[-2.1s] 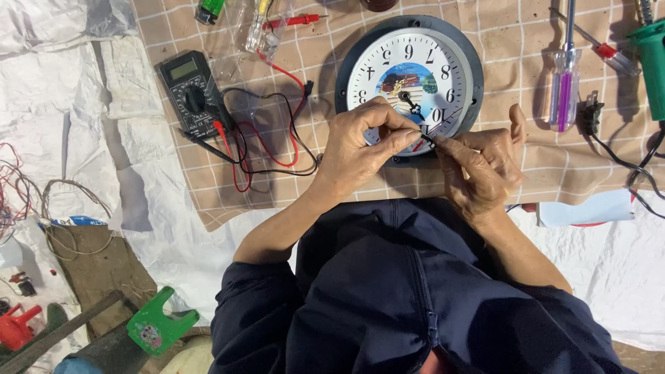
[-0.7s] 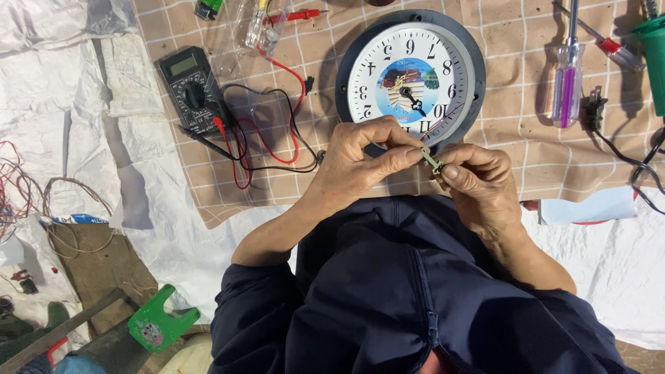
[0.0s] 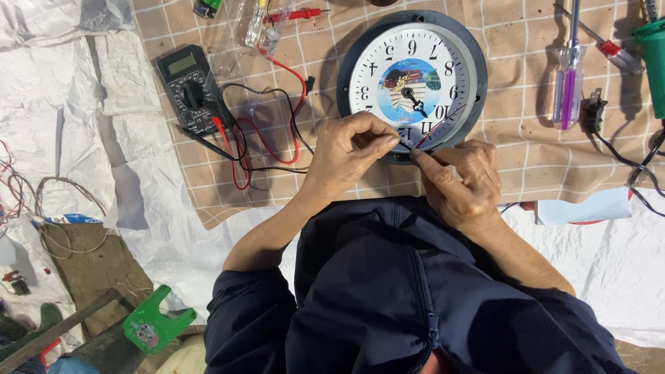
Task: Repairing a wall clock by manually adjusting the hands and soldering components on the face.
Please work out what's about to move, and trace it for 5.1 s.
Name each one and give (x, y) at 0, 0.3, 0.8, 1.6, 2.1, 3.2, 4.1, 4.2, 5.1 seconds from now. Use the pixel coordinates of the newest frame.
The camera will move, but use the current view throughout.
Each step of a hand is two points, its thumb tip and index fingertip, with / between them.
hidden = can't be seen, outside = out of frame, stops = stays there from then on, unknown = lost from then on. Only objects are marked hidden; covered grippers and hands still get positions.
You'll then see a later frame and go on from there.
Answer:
round wall clock with dark rim: (412, 85) (412, 85) (412, 85) (409, 84) (407, 83) (413, 82) (429, 78) stops
black ornate minute hand: (405, 146) (405, 133) hidden hidden hidden hidden hidden hidden hidden
left hand: (399, 139)/(397, 137) (402, 123)/(401, 127) (374, 76)/(364, 69) (355, 68)/(350, 67) (353, 69)/(348, 68) (364, 72)/(372, 70) (384, 120)/(375, 104) (388, 132)/(382, 120) (383, 132)/(381, 116)
right hand: (424, 154)/(415, 153) (413, 140)/(408, 127) (410, 111)/(407, 99) (401, 101)/(396, 96) (411, 98)/(396, 96) (406, 107)/(405, 101) (482, 114)/(481, 103) (460, 115)/(462, 105) (421, 90)/(418, 83)

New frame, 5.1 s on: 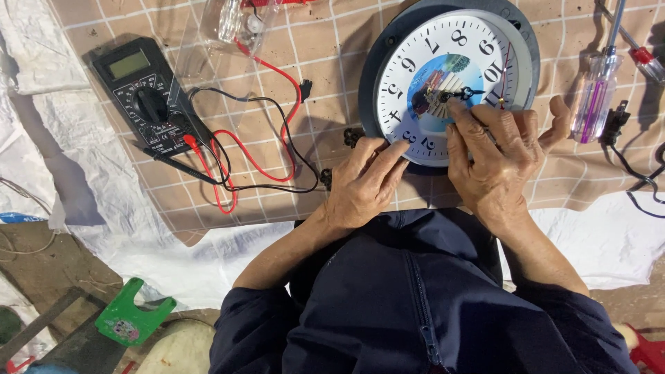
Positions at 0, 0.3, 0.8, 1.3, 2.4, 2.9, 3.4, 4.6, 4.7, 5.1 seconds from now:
left hand: (402, 157)/(404, 143) (403, 156)/(403, 145) (402, 156)/(403, 145) (403, 155)/(402, 145) (402, 153)/(403, 145) (401, 153)/(400, 143) (400, 155)/(399, 144) (434, 94)/(440, 101) (433, 89)/(439, 99) (442, 93)/(446, 94)
right hand: (452, 113)/(449, 104) (449, 113)/(446, 102) (449, 114)/(442, 105) (452, 111)/(442, 106) (459, 108)/(443, 99) (449, 105)/(444, 94) (457, 103)/(444, 98) (480, 111)/(453, 113) (489, 110)/(453, 107) (470, 111)/(449, 104)

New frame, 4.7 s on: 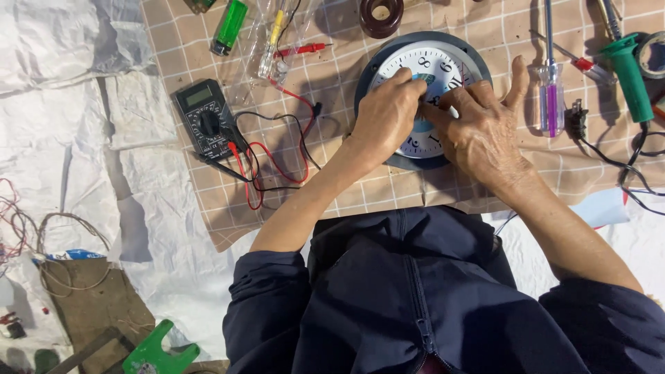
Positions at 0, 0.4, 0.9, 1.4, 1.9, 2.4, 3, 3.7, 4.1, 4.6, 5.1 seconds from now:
black ornate minute hand: hidden (423, 103) (436, 119) (438, 117) (437, 118) (435, 118) (447, 112) (443, 119) (445, 114) (449, 114) (451, 115)
left hand: (407, 98)/(412, 104) (414, 100)/(416, 100) (420, 99)/(419, 100) (422, 94)/(423, 99) (421, 98)/(421, 100) (417, 101)/(419, 93) (429, 101)/(420, 95) (421, 99)/(426, 90) (428, 99)/(416, 101) (433, 101)/(422, 109) (426, 90)/(411, 107)
right hand: (443, 101)/(417, 103) (433, 108)/(417, 104) (494, 92)/(496, 94) (547, 114)/(537, 108) (550, 117)/(540, 109) (559, 125)/(547, 107) (569, 124)/(552, 106) (558, 137)/(543, 112) (543, 121)/(539, 114) (547, 120)/(538, 114) (550, 120)/(540, 115)

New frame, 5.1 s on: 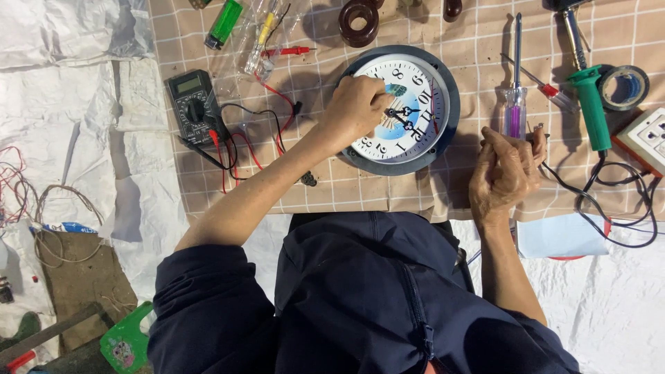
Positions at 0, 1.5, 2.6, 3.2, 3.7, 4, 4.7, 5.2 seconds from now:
thin red second hand: (432, 112) (448, 134) (422, 167) (416, 177) (414, 177) (413, 180) (407, 176) (396, 169)
left hand: (387, 99)/(367, 113) (439, 146)/(439, 141) (404, 178)/(398, 181) (389, 176)/(388, 189) (393, 181)/(393, 185) (388, 182)/(382, 192) (372, 177)/(371, 184) (372, 173)/(371, 168)
right hand: (493, 138)/(483, 132) (489, 138)/(485, 130) (430, 161)/(432, 164) (421, 164)/(415, 177) (420, 174)/(419, 180) (409, 185)/(418, 182) (412, 176)/(416, 179) (404, 164)/(403, 167)

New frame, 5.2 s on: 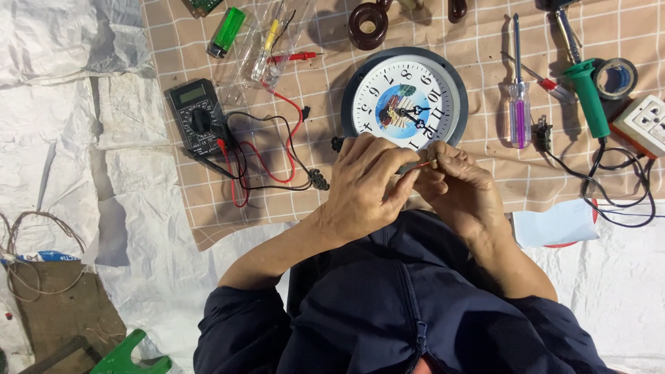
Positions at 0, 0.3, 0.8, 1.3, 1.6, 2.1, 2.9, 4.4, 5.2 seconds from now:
thin red second hand: (424, 163) (425, 161) (421, 166) (419, 156) (410, 157) (420, 157) (419, 162) (409, 180) (408, 204)
left hand: (418, 165)/(416, 160) (417, 161)/(414, 166) (409, 165)/(405, 176) (407, 159)/(407, 168) (394, 155)/(401, 157) (402, 166)/(396, 178) (405, 175)/(397, 179) (407, 180)/(406, 172) (411, 187)/(411, 188)
right hand: (438, 156)/(436, 160) (434, 160)/(432, 165) (415, 160)/(420, 167) (419, 154)/(421, 156) (408, 156)/(415, 156) (425, 157)/(421, 157) (435, 154)/(436, 152) (414, 169)/(414, 174) (419, 174)/(413, 178)

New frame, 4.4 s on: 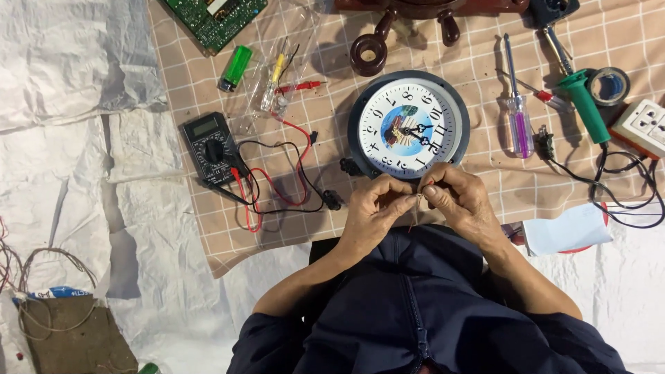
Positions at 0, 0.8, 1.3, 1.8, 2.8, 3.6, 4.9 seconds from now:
thin red second hand: (419, 197) (420, 220) (417, 236) (424, 238) (417, 241) (410, 240) (411, 146)
left hand: (417, 197)/(415, 189) (422, 204)/(422, 205) (421, 233)/(424, 225) (429, 245)/(419, 227) (416, 241)/(418, 234) (409, 249)/(408, 240) (397, 149)/(396, 155)
right hand: (423, 186)/(423, 190) (428, 191)/(423, 195) (430, 206)/(426, 210) (433, 226)/(426, 218) (417, 234)/(420, 231) (407, 244)/(408, 234) (421, 148)/(427, 152)

